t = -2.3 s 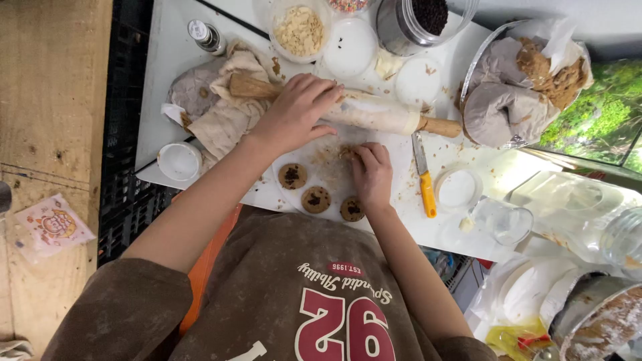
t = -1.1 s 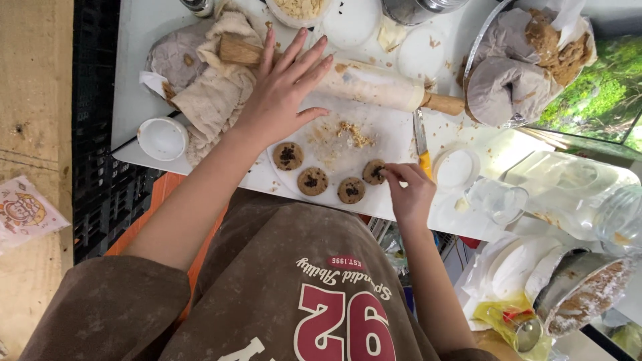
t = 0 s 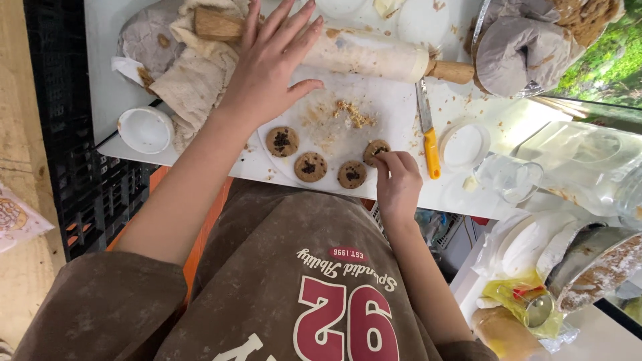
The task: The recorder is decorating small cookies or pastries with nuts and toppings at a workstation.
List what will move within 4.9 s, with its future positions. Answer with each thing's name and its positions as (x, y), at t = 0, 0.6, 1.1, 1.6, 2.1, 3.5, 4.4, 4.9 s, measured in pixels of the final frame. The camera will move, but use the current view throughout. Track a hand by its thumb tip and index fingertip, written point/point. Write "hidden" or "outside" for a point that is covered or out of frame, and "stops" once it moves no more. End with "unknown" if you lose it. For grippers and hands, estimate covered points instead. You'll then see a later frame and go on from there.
left hand: (322, 84)/(317, 24) (321, 86)/(321, 31) (350, 151)/(360, 142) (355, 147)/(358, 144) (355, 159)/(367, 152) (331, 113)/(336, 111) (322, 116)/(325, 115) (316, 116)/(328, 111)

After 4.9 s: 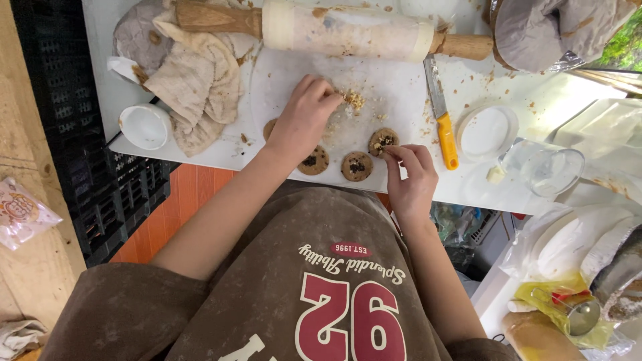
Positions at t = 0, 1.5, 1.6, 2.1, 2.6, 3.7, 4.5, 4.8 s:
left hand: (327, 107)/(339, 100) (328, 109)/(334, 96) (327, 113)/(334, 96) (328, 111)/(335, 91) (330, 109)/(336, 94) (326, 113)/(338, 98) (331, 140)/(330, 112) (315, 135)/(321, 102)
right hand: (387, 154)/(390, 147) (361, 115)/(358, 106) (366, 136)/(365, 129) (363, 166)/(359, 157) (376, 173)/(373, 166) (363, 164)/(365, 157) (360, 144)/(360, 113) (383, 127)/(376, 83)

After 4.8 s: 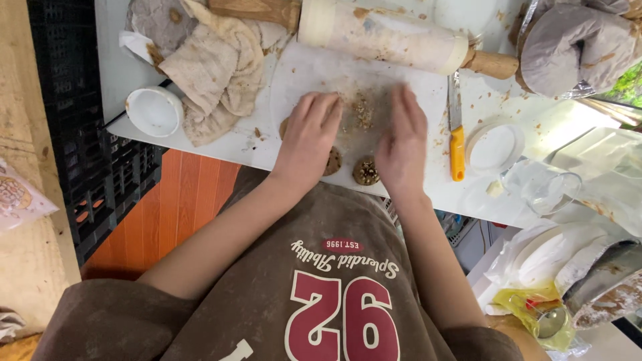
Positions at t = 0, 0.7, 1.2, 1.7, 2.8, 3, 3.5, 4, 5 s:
chopped nuts: (362, 112) (368, 114) (364, 105) (361, 117) (353, 108) (353, 108) (353, 108) (353, 108) (376, 102)
left hand: (326, 133)/(337, 100) (354, 120)/(370, 96) (348, 133)/(373, 106) (343, 118)/(351, 105) (300, 134)/(294, 121) (295, 136)/(290, 123) (302, 141)/(296, 127) (318, 145)/(314, 129) (350, 128)/(371, 106)
right hand: (396, 133)/(397, 89) (399, 138)/(400, 99) (398, 142)/(404, 109) (367, 135)/(370, 97) (339, 151)/(338, 143) (343, 152)/(339, 145) (341, 157)/(342, 144) (341, 157)/(340, 141) (401, 159)/(396, 123)

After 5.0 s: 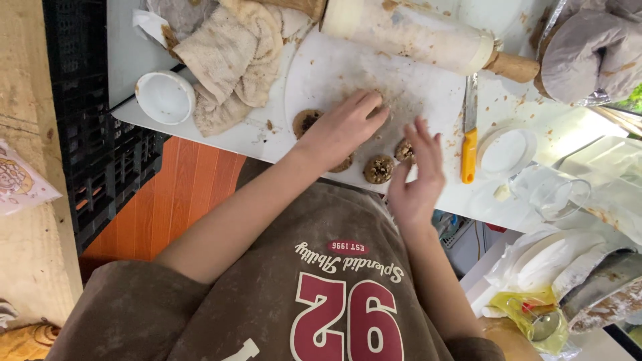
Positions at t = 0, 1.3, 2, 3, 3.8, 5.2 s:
chopped nuts: (387, 104) (368, 104) stops
left hand: (359, 130)/(382, 109) (323, 141)/(315, 137) (322, 161)/(308, 154) (320, 153)/(308, 157) (310, 172)/(321, 154) (324, 153)/(337, 140)
right hand: (411, 163)/(408, 127) (427, 170)/(422, 150) (373, 178)/(363, 152) (351, 185)/(340, 154) (353, 189)/(341, 166) (360, 181)/(353, 152)

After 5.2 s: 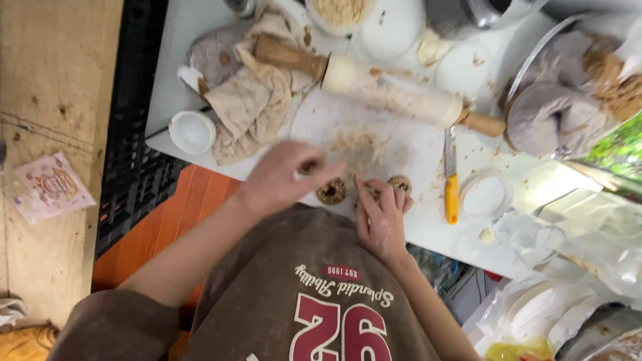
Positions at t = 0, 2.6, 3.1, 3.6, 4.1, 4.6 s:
wooden rolling pin with white-wrapped barrel: (391, 91) (391, 91) (391, 90) (389, 155) (385, 151) (404, 129)
right hand: (361, 207)/(356, 179) (419, 188)/(428, 164) (417, 126)/(427, 77) (419, 176)/(418, 149) (396, 168)/(412, 142) (372, 164)/(383, 148)

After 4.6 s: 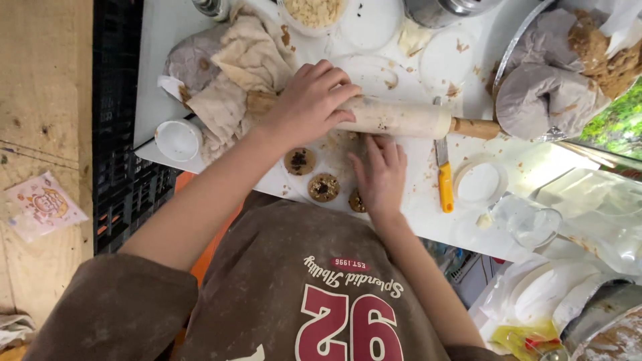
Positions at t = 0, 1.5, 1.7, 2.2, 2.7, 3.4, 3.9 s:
wooden rolling pin with white-wrapped barrel: (381, 116) (365, 101) (365, 101) (365, 101) (361, 93) (378, 87) (380, 87)
left hand: (352, 120)/(355, 91) (280, 157)/(275, 138) (280, 156)/(274, 137) (283, 158)/(275, 137) (287, 115)/(303, 90) (297, 87)/(313, 59) (297, 82)/(315, 56)
right hand: (354, 155)/(363, 138) (310, 150)/(306, 142) (312, 155)/(310, 147) (309, 151)/(308, 145) (361, 126)/(360, 117) (365, 120)/(366, 119) (291, 150)/(286, 143)

